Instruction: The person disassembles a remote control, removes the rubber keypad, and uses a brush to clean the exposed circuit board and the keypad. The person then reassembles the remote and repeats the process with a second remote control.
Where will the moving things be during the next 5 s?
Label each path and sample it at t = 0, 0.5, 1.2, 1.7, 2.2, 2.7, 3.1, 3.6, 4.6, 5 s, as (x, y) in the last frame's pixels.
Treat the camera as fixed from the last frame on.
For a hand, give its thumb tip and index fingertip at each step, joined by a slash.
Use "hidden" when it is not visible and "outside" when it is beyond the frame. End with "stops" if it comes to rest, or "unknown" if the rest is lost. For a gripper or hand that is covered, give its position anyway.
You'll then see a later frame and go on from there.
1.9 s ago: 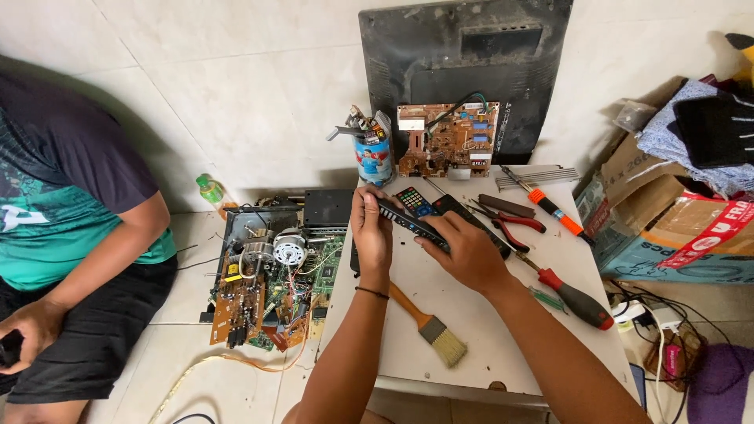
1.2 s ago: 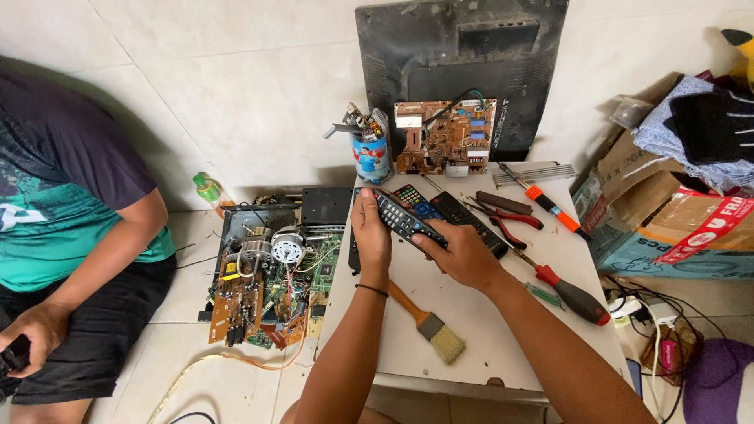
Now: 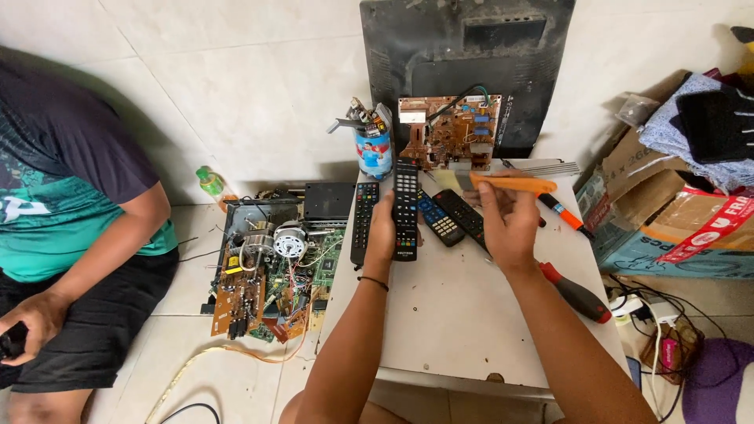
black remote control with white buttons: (405, 210) (409, 207) (422, 217) (416, 227) (414, 209) (409, 210) (406, 209) (406, 210) (353, 196) (362, 201)
orange-handled paintbrush: (489, 181) (443, 234) (485, 190) (475, 189) (466, 200) (468, 199) (459, 221) (453, 225) (485, 196) (483, 196)
left hand: (388, 189)/(420, 219) (395, 187)/(394, 183) (427, 200)/(434, 205) (417, 198)/(427, 196) (409, 188)/(407, 191) (393, 194)/(412, 203) (393, 192)/(392, 187) (395, 187)/(391, 190) (368, 182)/(330, 177) (375, 202)/(338, 184)
right hand: (478, 184)/(489, 175) (447, 231)/(435, 229) (481, 189)/(473, 176) (480, 186)/(470, 179) (464, 200)/(456, 194) (468, 198)/(457, 192) (457, 217)/(450, 216) (450, 226)/(439, 226) (496, 188)/(482, 184) (491, 189)/(483, 187)

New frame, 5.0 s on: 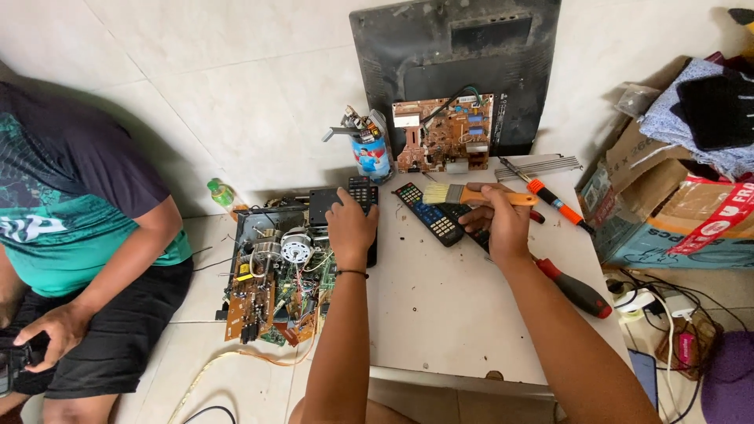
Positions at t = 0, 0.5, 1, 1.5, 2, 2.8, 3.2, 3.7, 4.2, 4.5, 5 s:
black remote control with white buttons: (360, 206) (368, 210) (353, 238) (361, 221) stops
orange-handled paintbrush: (476, 196) (475, 198) (486, 188) (485, 192) (469, 205) (449, 213) (453, 220) (463, 209) (471, 202) (461, 206) (463, 208)
black remote control with blue and coloured buttons: (429, 214) (429, 214) (429, 214) (428, 210) (391, 192) (397, 198) (396, 199) (414, 207) (412, 211) (419, 211) (411, 210)
left hand: (374, 207)/(338, 191) (381, 216)/(354, 202) (398, 200)/(374, 178) (440, 215)/(404, 200) (396, 193)/(383, 171) (392, 191)/(405, 184) (389, 189)/(409, 195) (414, 194)/(431, 190) (419, 194)/(431, 186) (420, 199)/(437, 196) (418, 195)/(436, 196)
right hand: (484, 188)/(477, 186) (481, 188)/(471, 187) (498, 182)/(484, 176) (481, 189)/(480, 181) (457, 203)/(456, 192) (438, 216)/(434, 205) (443, 223)/(435, 215) (445, 205)/(442, 196) (457, 197)/(452, 187) (451, 205)/(449, 198) (448, 209)/(444, 196)

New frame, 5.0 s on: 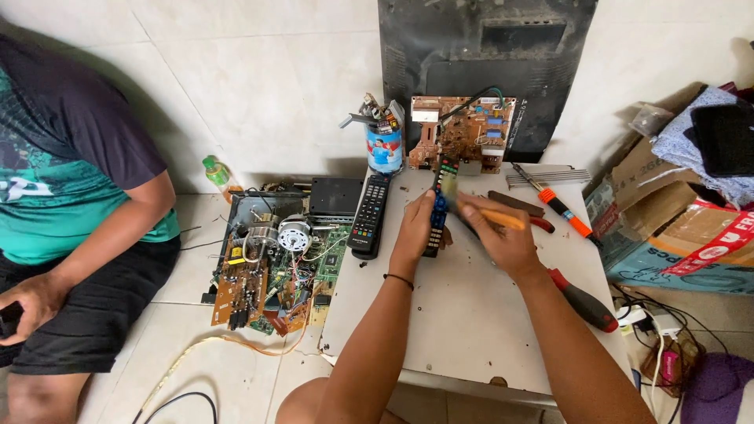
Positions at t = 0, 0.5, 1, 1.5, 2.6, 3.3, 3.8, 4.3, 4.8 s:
orange-handled paintbrush: (481, 210) (478, 206) (489, 204) (469, 237) (478, 215) (457, 282) (438, 278) stops
black remote control with blue and coloured buttons: (439, 207) (434, 210) (430, 207) (425, 205) (426, 213) (414, 202) (421, 206) (422, 212) (410, 204)
small green screwdriver: hidden hidden hidden hidden hidden (548, 297) (548, 297) (504, 276) (451, 260)
left hand: (431, 193)/(447, 196) (424, 194)/(443, 204) (419, 193)/(425, 188) (423, 185)/(420, 185) (414, 190)/(429, 204) (408, 187)/(413, 177) (429, 191)/(421, 181) (412, 185)/(431, 183) (402, 182)/(413, 178)
right hand: (464, 210)/(460, 197) (470, 204)/(468, 187) (480, 202)/(472, 193) (457, 230)/(451, 232) (461, 214)/(457, 201) (430, 252)/(440, 254) (502, 237)/(504, 233) (500, 279)/(504, 269) (453, 264)/(435, 246)

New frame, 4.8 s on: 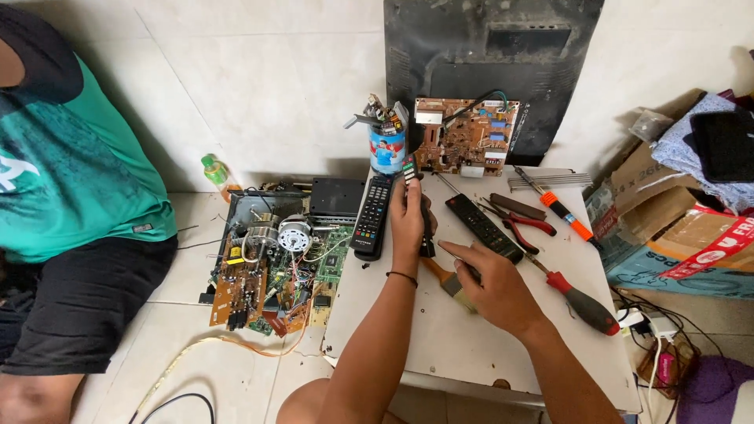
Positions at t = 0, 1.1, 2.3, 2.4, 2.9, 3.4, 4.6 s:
black remote control with blue and coloured buttons: (417, 204) (420, 202) (419, 203) (416, 202) (434, 211) (433, 211) (441, 213)
left hand: (410, 182)/(420, 178) (424, 180)/(419, 179) (430, 183)/(424, 183) (426, 183)/(420, 183) (438, 189)/(441, 192) (434, 190)/(438, 194) (454, 194)/(447, 190)
right hand: (462, 265)/(443, 247) (458, 262)/(443, 232) (462, 269)/(441, 243) (458, 266)/(441, 244) (465, 252)/(449, 225) (463, 256)/(448, 231) (482, 243)/(459, 231)

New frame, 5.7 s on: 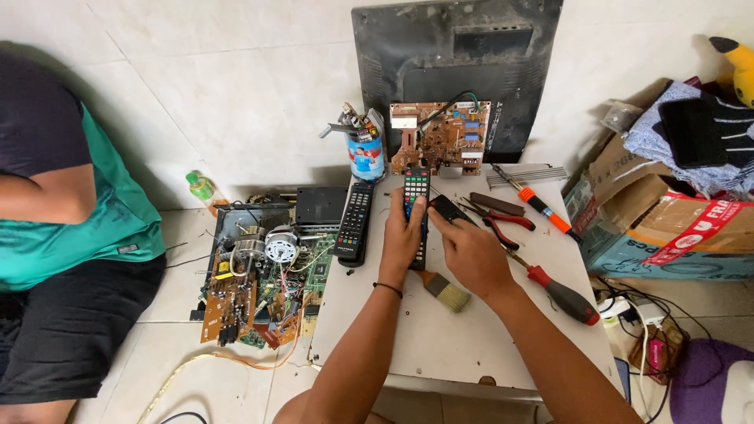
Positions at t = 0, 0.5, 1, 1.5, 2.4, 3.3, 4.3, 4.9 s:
black remote control with blue and coloured buttons: (416, 214) (421, 215) (420, 217) (425, 212) (420, 213) (430, 215) stops
small green screwdriver: (431, 208) (439, 213) (454, 229) (447, 224) hidden hidden (459, 212) (465, 214)
left hand: (425, 194)/(422, 192) (429, 197)/(425, 192) (430, 200)/(432, 199) (440, 222)/(420, 185) (435, 214)/(415, 182) (444, 228)/(423, 186) (445, 221)/(424, 194) (447, 223)/(427, 196)
right hand: (449, 231)/(428, 207) (450, 227)/(434, 208) (449, 227)/(436, 223) (453, 224)/(443, 220) (460, 221)/(444, 198) (467, 224)/(452, 200) (464, 216)/(454, 198) (466, 215)/(455, 202)

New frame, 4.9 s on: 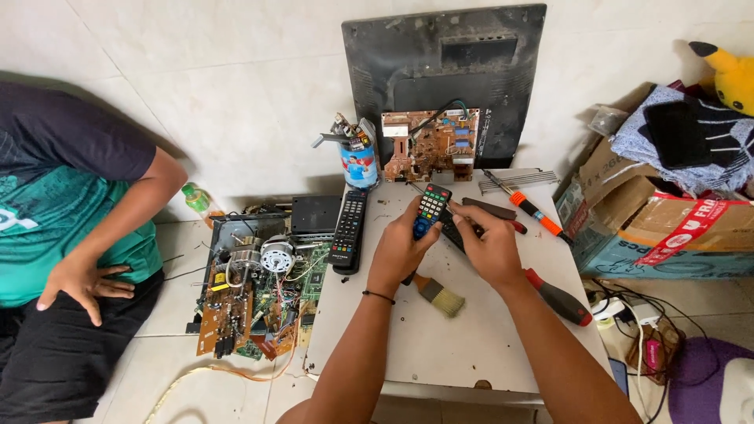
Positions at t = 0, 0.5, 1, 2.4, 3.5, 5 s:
black remote control with blue and coloured buttons: (425, 219) (427, 216) (425, 216) (401, 225) (435, 215) (440, 219)
remote back shell with green circuit board: hidden hidden hidden (464, 237) (452, 265) (452, 265)
left hand: (438, 223)/(418, 198) (440, 225)/(419, 192) (434, 226)/(414, 195) (388, 198)/(414, 207) (438, 225)/(430, 217) (405, 199)/(406, 201)
right hand: (456, 216)/(445, 203) (459, 217)/(455, 210) (457, 219)/(452, 211) (467, 213)/(471, 212) (444, 219)/(451, 208) (456, 221)/(453, 217)

